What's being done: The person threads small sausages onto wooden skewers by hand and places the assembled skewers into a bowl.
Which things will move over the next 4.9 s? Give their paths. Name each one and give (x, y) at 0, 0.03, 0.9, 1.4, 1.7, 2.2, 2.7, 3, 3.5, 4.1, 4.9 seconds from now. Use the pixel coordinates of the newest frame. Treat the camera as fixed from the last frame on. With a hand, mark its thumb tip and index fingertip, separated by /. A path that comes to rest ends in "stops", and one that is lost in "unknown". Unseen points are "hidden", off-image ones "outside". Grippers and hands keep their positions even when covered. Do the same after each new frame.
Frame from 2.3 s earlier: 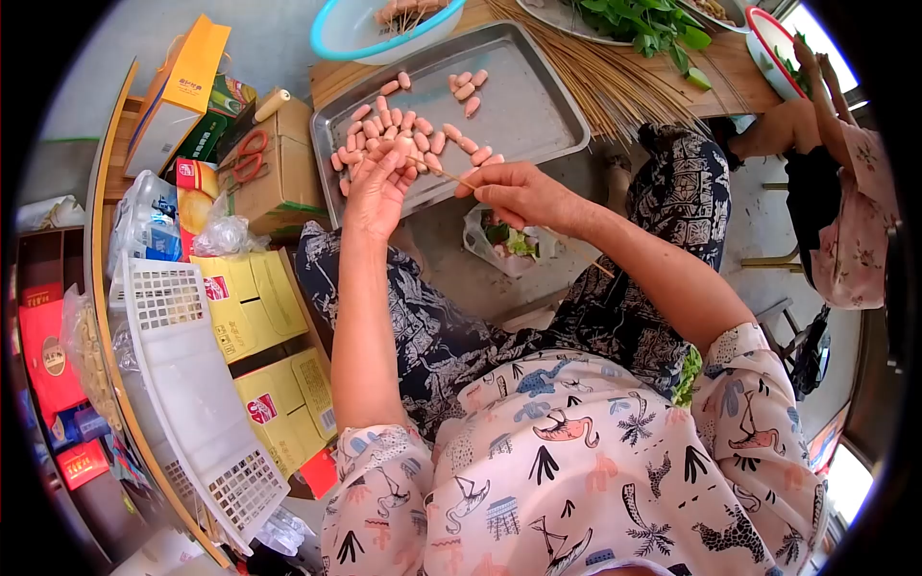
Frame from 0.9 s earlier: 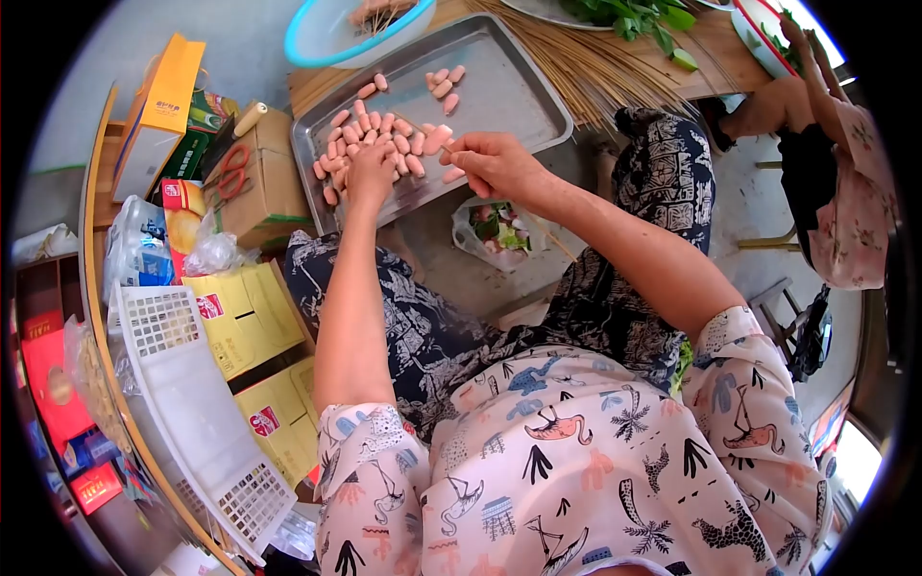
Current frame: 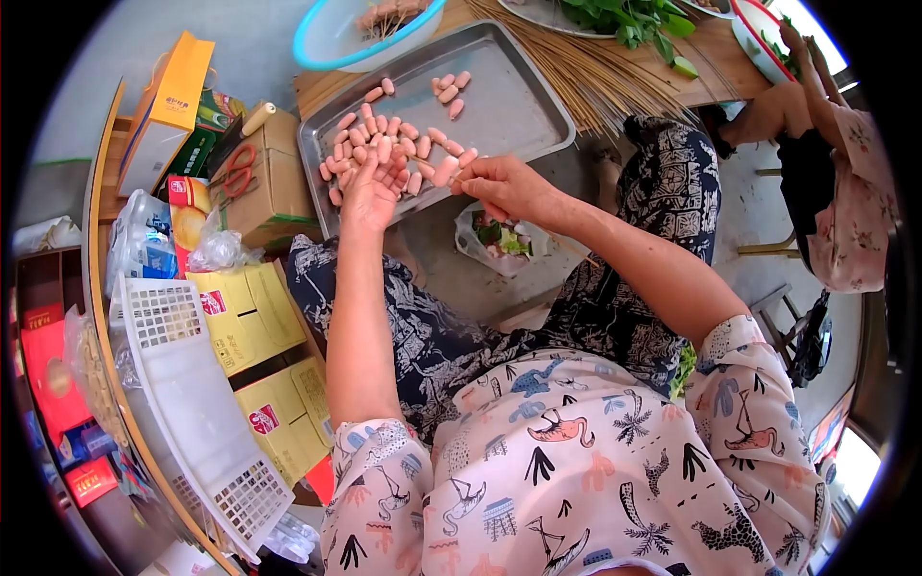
small pink sausage: (383, 150) (384, 150) (395, 149) (397, 148) (400, 149) (428, 158) (437, 151) (438, 150) (435, 158) (433, 163) (432, 166)
left hand: (372, 150)/(386, 146) (372, 150)/(387, 146) (383, 153)/(385, 140) (383, 153)/(386, 140) (388, 152)/(389, 138) (417, 154)/(417, 144) (408, 176)/(407, 173) (422, 185)/(416, 184) (390, 152)/(397, 149) stops

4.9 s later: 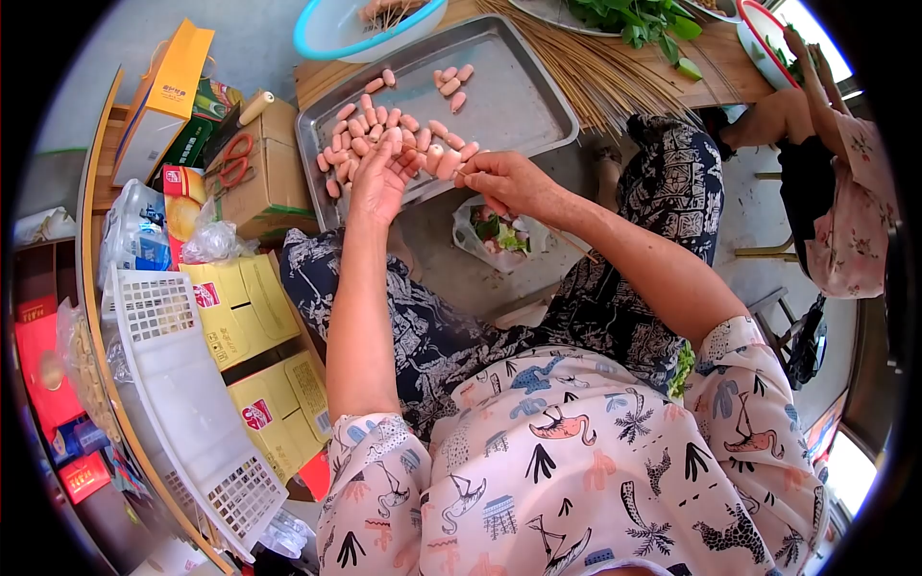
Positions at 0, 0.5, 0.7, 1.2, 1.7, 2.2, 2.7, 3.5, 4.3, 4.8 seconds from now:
small pink sausage: (448, 164) (448, 164) (447, 165) (447, 167) (449, 166) (450, 165) (454, 155) (463, 147) hidden hidden
small pink sausage: (434, 158) (434, 159) (433, 158) (433, 159) (433, 158) (436, 157) (441, 147) (450, 140) hidden hidden
small pink sausage: (393, 141) (397, 139) (396, 138) (401, 139) (404, 140) (414, 142) (427, 140) (437, 131) hidden hidden
left hand: (388, 139)/(397, 135) (388, 140)/(397, 130) (388, 139)/(395, 128) (392, 145)/(399, 135) (398, 143)/(406, 135) (407, 141)/(414, 135) (407, 144)/(418, 140) (420, 154)/(415, 149) (388, 141)/(395, 134) (387, 142)/(394, 134)
right hand: (468, 179)/(463, 189) (467, 182)/(464, 190) (467, 182)/(463, 189) (468, 182)/(463, 189) (469, 183)/(464, 189) (470, 181)/(465, 189) (474, 170)/(470, 181) (482, 162)/(474, 172) unknown

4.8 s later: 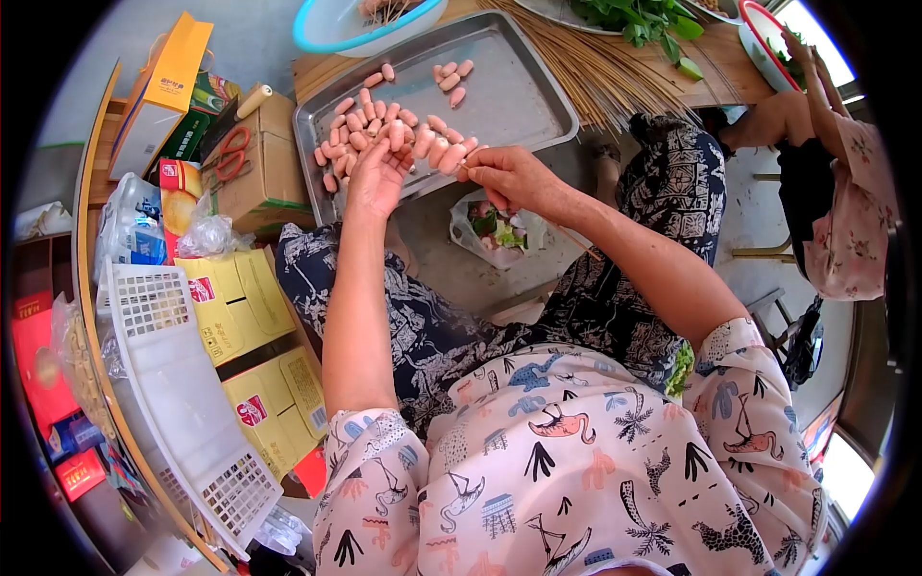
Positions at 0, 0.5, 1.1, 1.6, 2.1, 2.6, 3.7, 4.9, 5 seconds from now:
wooden skewer: hidden (498, 192) (497, 191) (497, 190) (496, 189) (498, 188) (502, 142) (388, 10) (388, 10)
small pink sausage: hidden (452, 160) (450, 159) (448, 156) (447, 157) (448, 155) (505, 68) hidden hidden
small pink sausage: hidden (437, 152) (435, 152) (434, 148) (433, 149) (434, 147) (499, 53) hidden hidden
small pink sausage: hidden (423, 144) (421, 144) (421, 138) (418, 138) (420, 138) (495, 39) hidden hidden
small pink sausage: (396, 135) (400, 136) (407, 137) (407, 131) (405, 133) (408, 133) (490, 25) hidden hidden
left hand: (385, 136)/(392, 128) (387, 134)/(395, 125) (397, 133)/(405, 122) (415, 133)/(416, 123) (412, 134)/(415, 123) (413, 134)/(421, 124) (549, 224)/(552, 212) (338, 36)/(341, 34) (340, 38)/(343, 37)

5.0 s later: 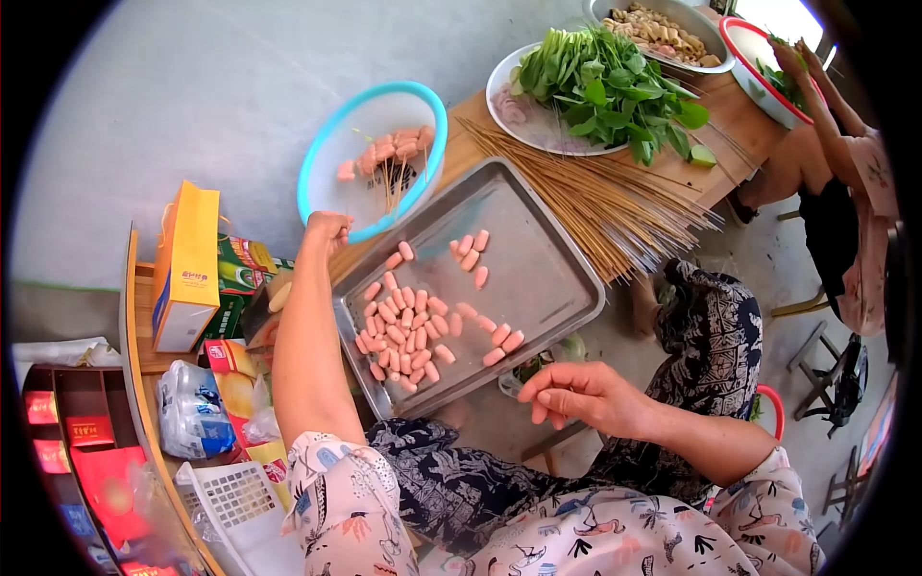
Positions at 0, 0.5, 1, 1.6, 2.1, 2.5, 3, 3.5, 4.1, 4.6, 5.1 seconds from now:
wooden skewer: hidden hidden hidden hidden hidden (621, 244) (629, 225) (589, 245) (468, 410) (546, 307) (546, 285)
left hand: (349, 222)/(351, 219) (358, 277)/(349, 261) (390, 384)/(388, 369) (406, 378)/(402, 366) (412, 380)/(407, 366) (403, 378)/(401, 365) (408, 383)/(404, 372) (412, 380)/(417, 368) (382, 384)/(398, 375) (438, 354)/(440, 343) (487, 256)/(477, 226)
right hand: (546, 399)/(529, 402) (541, 401)/(526, 403) (701, 226)/(688, 227) (667, 218)/(668, 215) (677, 225)/(673, 220) (702, 269)/(698, 261) (689, 251)/(680, 241) (680, 278)/(674, 271) (495, 418)/(496, 412) (526, 279)/(517, 284) (535, 272)/(528, 282)

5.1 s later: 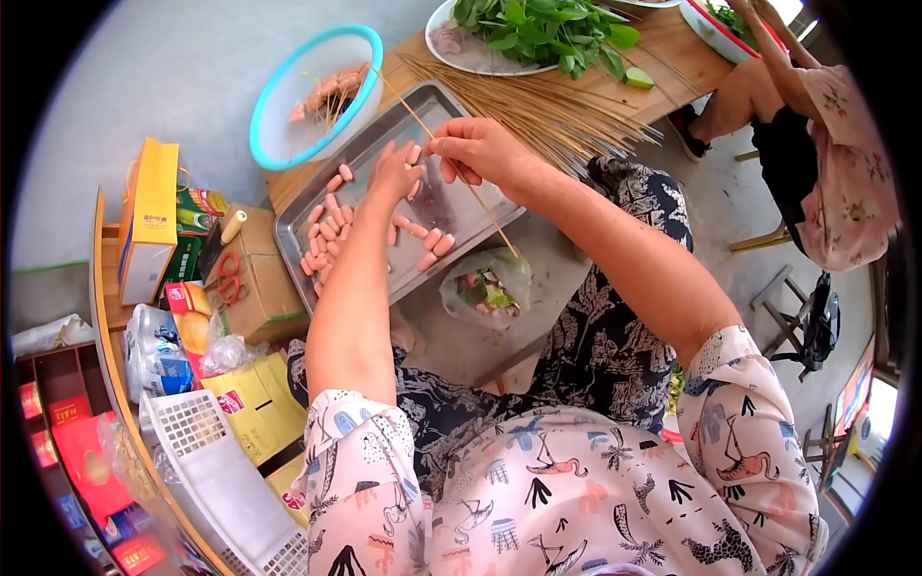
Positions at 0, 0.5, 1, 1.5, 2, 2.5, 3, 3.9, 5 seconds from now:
wooden skewer: (448, 158) (446, 176) (452, 160) (453, 165) (456, 185) (436, 192) (445, 240) (427, 299) (429, 291)
small pink sausage: hidden hidden hidden hidden hidden hidden (350, 256) (328, 254) (329, 252)
left hand: (418, 167)/(408, 142) (442, 246)/(449, 237) (424, 179)/(414, 149) (424, 223)/(425, 213) (349, 246)/(335, 226) (363, 263)/(364, 260) (349, 260)/(358, 256) (323, 263)/(328, 249) (323, 260)/(328, 246)
right hand: (436, 146)/(431, 157) (428, 161)/(426, 173) (439, 149)/(433, 161) (440, 156)/(437, 167) (434, 169)/(431, 179) (425, 187)/(422, 196) (426, 237)/(423, 245) (421, 299)/(416, 309) (425, 292)/(419, 300)

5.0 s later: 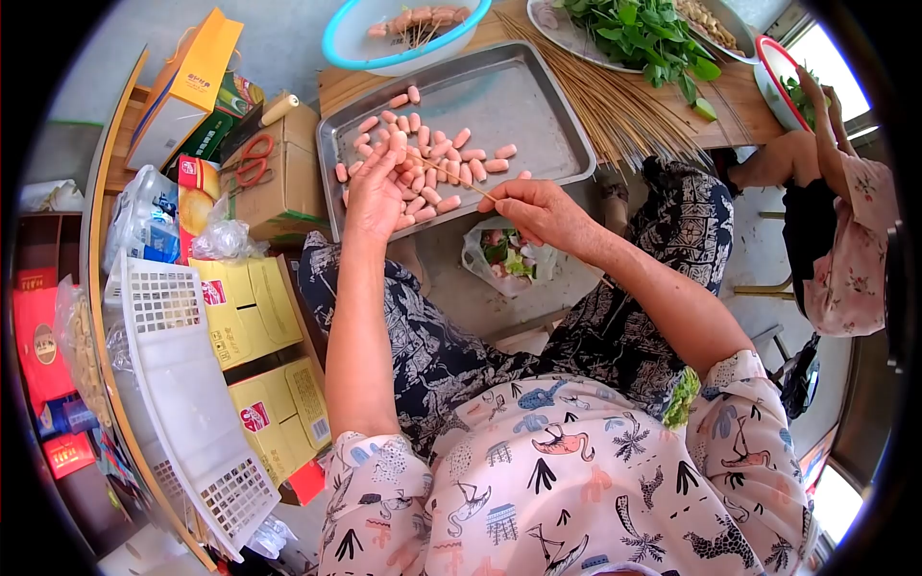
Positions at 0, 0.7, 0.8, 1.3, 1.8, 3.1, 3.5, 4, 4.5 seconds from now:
wooden skewer: (504, 206) (505, 207) (505, 207) (503, 209) (503, 212) (530, 201) (527, 201) (515, 213) (516, 213)
small pink sausage: (399, 145) (403, 144) (406, 144) (407, 146) (419, 150) (475, 148) (475, 150) (460, 174) (461, 174)
small pink sausage: hidden hidden hidden hidden hidden hidden (444, 174) (405, 150) (407, 149)
left hand: (390, 150)/(399, 140) (391, 150)/(399, 137) (393, 151)/(404, 139) (394, 151)/(407, 142) (407, 155)/(423, 145) (457, 204)/(447, 200) (448, 174)/(449, 181) (391, 150)/(408, 152) (391, 147)/(408, 149)
right hand: (503, 204)/(488, 213) (502, 205)/(490, 214) (502, 206)/(490, 214) (499, 209)/(486, 215) (497, 208)/(482, 213) (507, 183)/(500, 191) (509, 185)/(498, 190) (502, 205)/(491, 212) (501, 204)/(492, 212)

